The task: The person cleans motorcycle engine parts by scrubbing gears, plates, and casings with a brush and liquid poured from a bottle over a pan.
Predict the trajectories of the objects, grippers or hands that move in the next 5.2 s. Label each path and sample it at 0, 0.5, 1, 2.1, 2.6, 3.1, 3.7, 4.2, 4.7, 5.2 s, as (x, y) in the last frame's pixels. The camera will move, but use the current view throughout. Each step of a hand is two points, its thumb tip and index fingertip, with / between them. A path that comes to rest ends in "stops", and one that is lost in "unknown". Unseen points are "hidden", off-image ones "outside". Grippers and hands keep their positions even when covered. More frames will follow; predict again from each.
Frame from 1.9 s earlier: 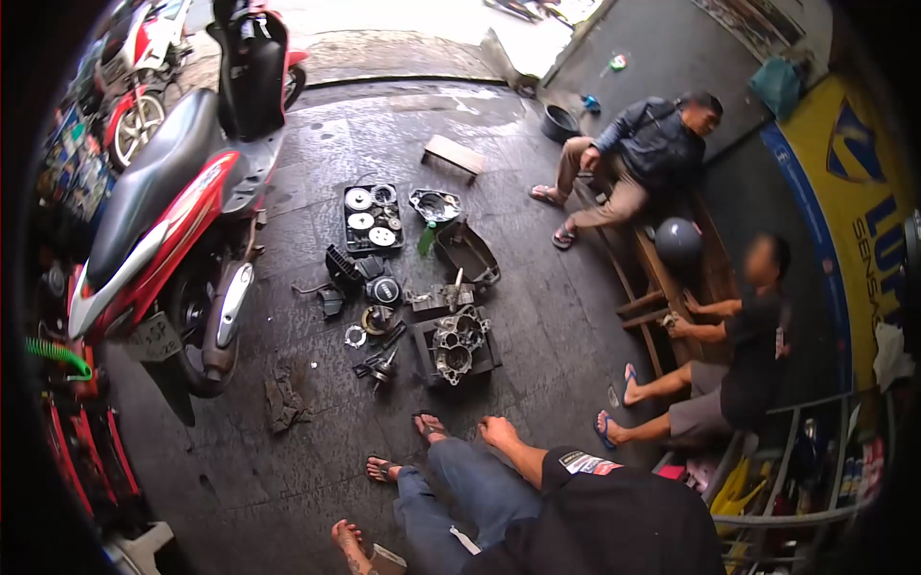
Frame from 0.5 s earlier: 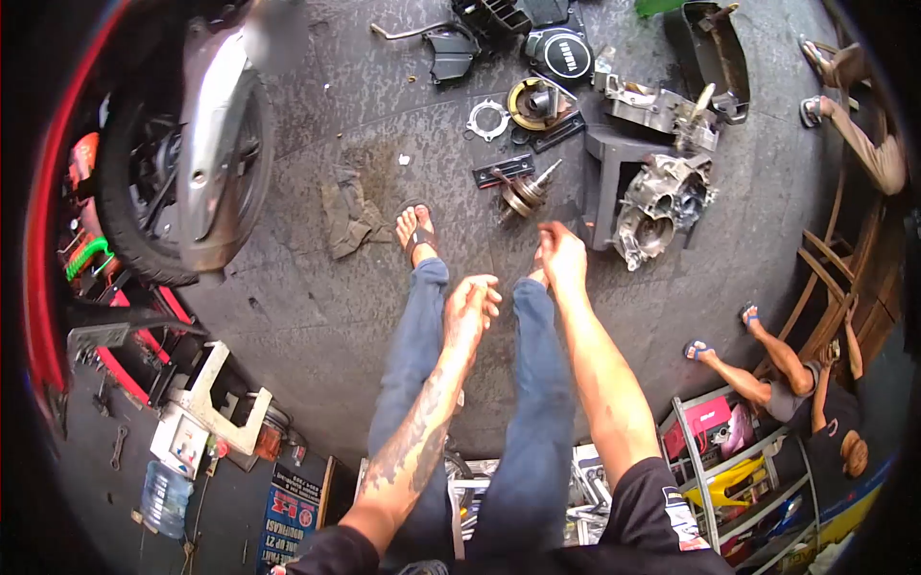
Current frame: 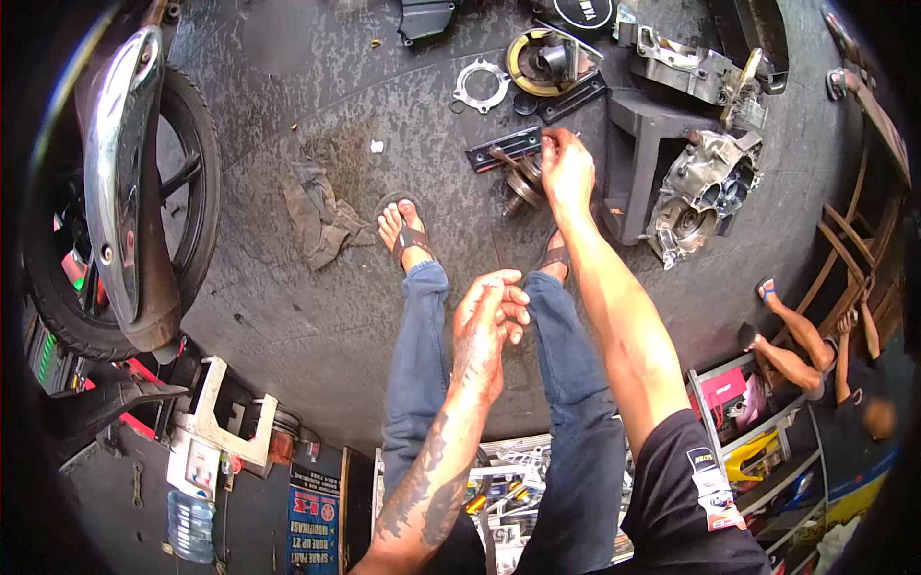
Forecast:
slim metal scraper tool: (578, 43) (578, 43) (578, 43) (578, 43) (565, 36) (589, 50) (533, 293) (607, 326) (644, 291) (662, 312)
right hand: (550, 137)/(552, 134) (563, 97)/(589, 96) (572, 78)/(587, 79) (576, 93)/(587, 90) (586, 47)/(609, 58) (610, 62)/(622, 74) (569, 357)/(557, 370) (640, 365)/(646, 348) (688, 296)/(686, 297) (720, 298)/(715, 289)

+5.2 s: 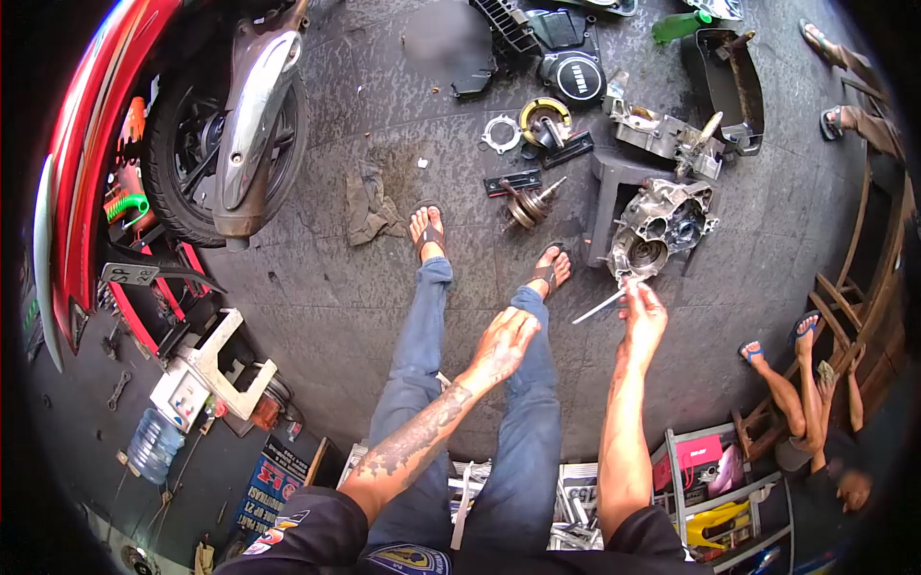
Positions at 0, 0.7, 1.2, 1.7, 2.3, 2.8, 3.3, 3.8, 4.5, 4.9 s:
slim metal scraper tool: (600, 306) (445, 260) (446, 231) (438, 226) (455, 252) (461, 264) (440, 259) (434, 245) stops
silver metal ring plate: (501, 134) (501, 134) (501, 134) (487, 183) (492, 275) (489, 287) (473, 278) (465, 261) stops
black rectangular bracket with red edge: (512, 183) (512, 183) (512, 183) (512, 183) (512, 183) (512, 183) (512, 183) (506, 184) (537, 176) (578, 167)
left hand: (533, 326)/(532, 328) (449, 285)/(461, 299) (446, 262)/(456, 277) (439, 254)/(451, 267) (469, 269)/(475, 275) (477, 276)/(483, 286) (455, 269)/(464, 282) (448, 261)/(456, 274) stops
right hand: (631, 283)/(629, 278) (497, 224)/(502, 220) (502, 158)/(507, 143) (474, 199)/(477, 186) (510, 274)/(501, 281) (507, 271)/(497, 284) (535, 236)/(528, 251) (511, 181)/(512, 173) (528, 185)/(545, 178) (564, 168)/(585, 177)

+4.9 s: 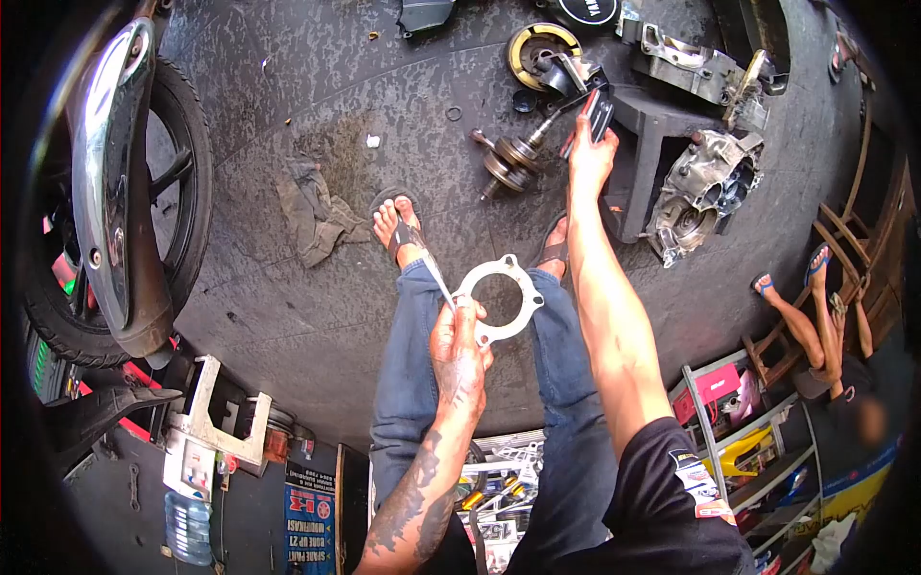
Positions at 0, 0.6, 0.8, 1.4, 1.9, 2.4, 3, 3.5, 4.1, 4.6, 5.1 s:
slim metal scraper tool: (437, 279) (398, 278) (398, 273) (411, 264) (417, 262) (371, 276) (300, 275) (309, 272) (283, 267) (310, 270) (324, 287)
silver metal ring plate: (497, 299) (471, 287) (476, 286) (487, 284) (493, 285) (448, 285) (365, 278) (376, 279) (348, 270) (387, 277) (403, 294)
black rectangular bracket with red edge: (596, 115) (579, 128) (575, 111) (579, 92) (586, 122) (449, 59) (385, 5) (400, 4) (370, 8) (345, 52) (389, 49)
black rectangular bracket: (571, 96) (571, 96) (576, 93) (590, 83) (593, 119) (440, 47) outside (388, 4) (362, 14) (332, 61) (373, 47)
bent metal shift lever: outside outside outside outside outside outside outside outside outside (328, 20) (444, 17)
black sprocket cover: (424, 13) (424, 13) (424, 13) (424, 13) (424, 13) (424, 13) hidden hidden hidden (386, 56) (525, 213)
left hand: (464, 298)/(480, 318) (435, 296)/(456, 307) (437, 295)/(456, 304) (446, 286)/(467, 303) (453, 285)/(471, 303) (412, 295)/(431, 306) (337, 292)/(360, 299) (346, 289)/(369, 300) (319, 285)/(343, 294) (349, 286)/(372, 298) (373, 304)/(387, 311)
right hand: (586, 121)/(611, 130) (567, 120)/(584, 138) (570, 103)/(585, 114) (549, 97)/(598, 101) (563, 136)/(596, 141) (448, 93)/(479, 62) (398, 31)/outside (409, 33)/outside (399, 13)/outside (372, 74)/(355, 25) (388, 97)/(418, 23)

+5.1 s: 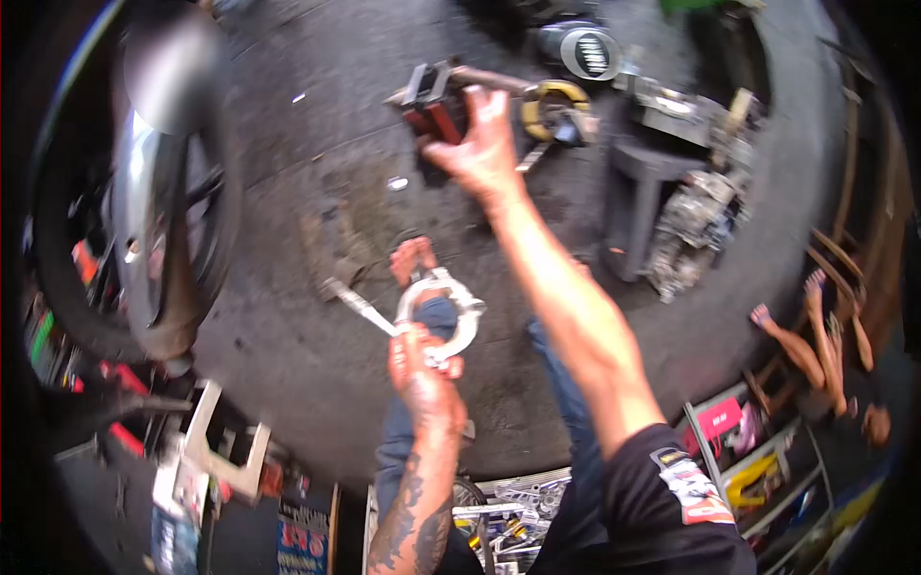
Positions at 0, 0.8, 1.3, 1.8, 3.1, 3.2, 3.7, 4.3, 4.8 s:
slim metal scraper tool: (363, 308) (384, 394) (477, 553) (696, 454) (847, 217) (854, 186) (851, 77) hidden outside
silver metal ring plate: (437, 316) (409, 382) (456, 550) (657, 471) (850, 223) (856, 193) hidden hidden outside
black rectangular bracket with red edge: (432, 101) (688, 476) (746, 466) (807, 421) hidden hidden hidden hidden hidden
black rectangular bracket: (419, 98) (672, 480) (736, 470) (801, 422) hidden hidden hidden hidden hidden
bent metal shift lever: (482, 78) (728, 476) (768, 468) (828, 420) hidden hidden hidden hidden hidden
black sprocket cover: (545, 253) (682, 472) (743, 466) hidden hidden hidden hidden hidden hidden
left hand: (408, 325)/(420, 333) (387, 377)/(384, 369) (456, 546)/(440, 548) (667, 460)/(646, 465) (846, 221)/(844, 232) (852, 192)/(849, 203) (858, 82)/(857, 84) unknown
right hand: (429, 143)/(458, 80) (675, 480)/(710, 450) (742, 474)/(752, 450) (808, 423)/(811, 404) unknown

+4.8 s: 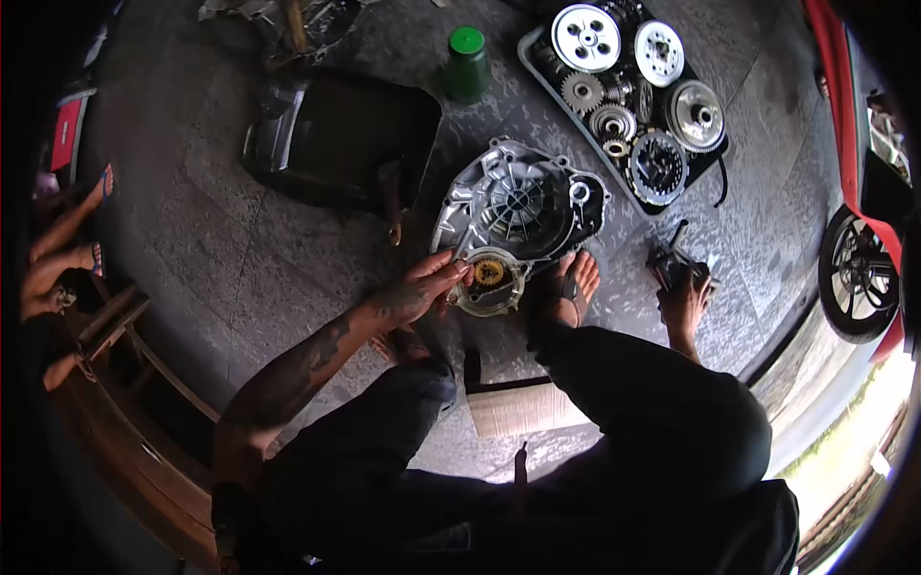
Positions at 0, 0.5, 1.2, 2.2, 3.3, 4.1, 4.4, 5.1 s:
slim metal scraper tool: (460, 247) (474, 252) (499, 260) (322, 337) hidden hidden hidden hidden
silver metal ring plate: (488, 282) (485, 265) (514, 272) (333, 196) (312, 143) (302, 144) (282, 155) (300, 187)
wooden-handled cleaning brush: (391, 204) (391, 204) (391, 204) (407, 197) (340, 111) (350, 132) (384, 107) (382, 150)
left hand: (464, 256)/(471, 276) (467, 253)/(476, 259) (481, 260)/(492, 256) (282, 210)/(306, 154) (258, 143)/(299, 108) (260, 140)/(300, 112) (234, 162)/(273, 116) (242, 195)/(281, 140)
right hand: (669, 291)/(688, 264) (566, 254)/(580, 245) (539, 278)/(537, 250) (354, 190)/(360, 178) (306, 129)/(300, 128) (327, 151)/(321, 149) (355, 124)/(353, 121) (356, 168)/(359, 149)

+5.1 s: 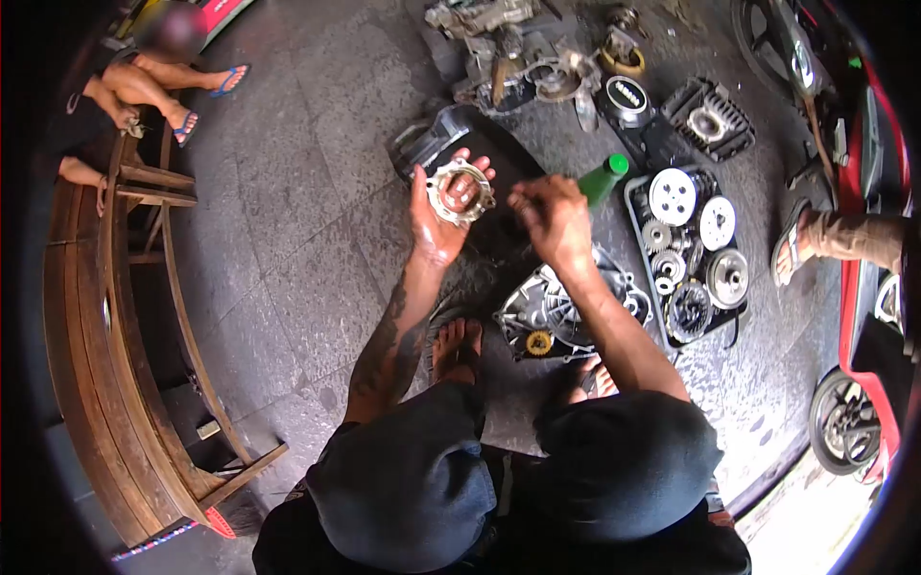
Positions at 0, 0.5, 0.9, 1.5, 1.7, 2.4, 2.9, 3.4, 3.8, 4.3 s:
silver metal ring plate: (460, 193) (487, 185) (493, 174) (329, 460) (385, 547) hidden hidden hidden hidden hidden
black rectangular bracket with red edge: hidden hidden hidden hidden hidden hidden hidden (673, 402) (685, 400) (484, 223)
wooden-handled cleaning brush: (527, 206) (530, 187) hidden hidden hidden (557, 200) stops
left hand: (416, 166)/(467, 152) (452, 180)/(455, 174) (466, 180)/(465, 177) (328, 479)/(331, 471) (387, 559)/(392, 554) (302, 489)/(305, 481) (409, 291)/(420, 282) (540, 283)/(547, 281) (558, 285)/(565, 285) (428, 189)/(479, 179)
right hand: (518, 203)/(524, 192) (514, 187)/(521, 179) (530, 176)/(532, 166) (447, 263)/(440, 249) (414, 295)/(408, 283) (552, 304)/(545, 291) (693, 366)/(691, 355) (660, 423)/(688, 414) (684, 420)/(691, 409) (534, 236)/(537, 224)

